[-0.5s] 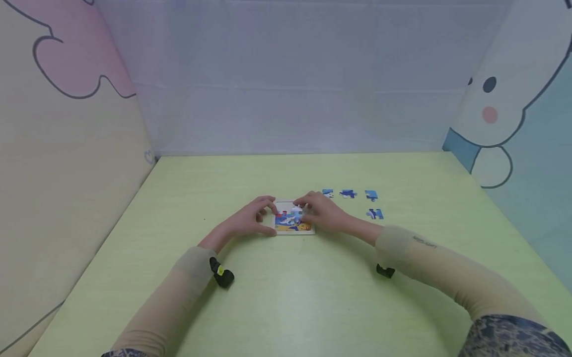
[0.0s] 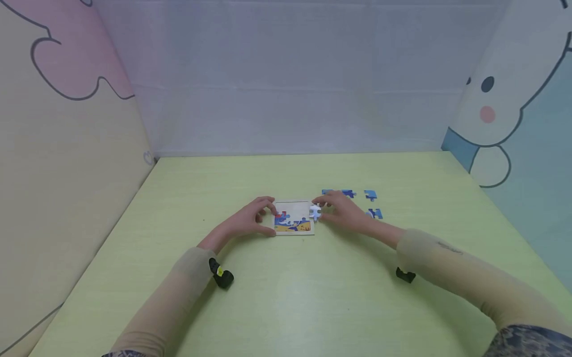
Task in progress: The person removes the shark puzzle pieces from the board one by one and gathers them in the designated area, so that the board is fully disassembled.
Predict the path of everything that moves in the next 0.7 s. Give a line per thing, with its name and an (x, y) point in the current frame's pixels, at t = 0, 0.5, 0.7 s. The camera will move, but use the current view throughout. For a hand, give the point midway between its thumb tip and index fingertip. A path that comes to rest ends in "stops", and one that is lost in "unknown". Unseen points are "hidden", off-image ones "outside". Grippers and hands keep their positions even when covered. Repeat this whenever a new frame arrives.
blue and white puzzle piece: (316, 212) (340, 213) (347, 212)
right hand: (314, 210) (340, 210) (347, 211)

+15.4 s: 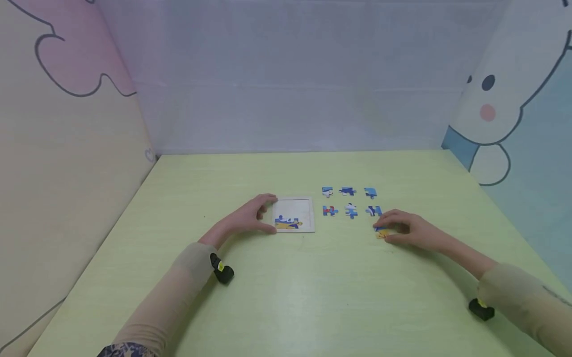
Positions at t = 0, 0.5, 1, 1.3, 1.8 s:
right hand: (377, 233) (377, 234) (377, 235) (370, 229) (337, 215)

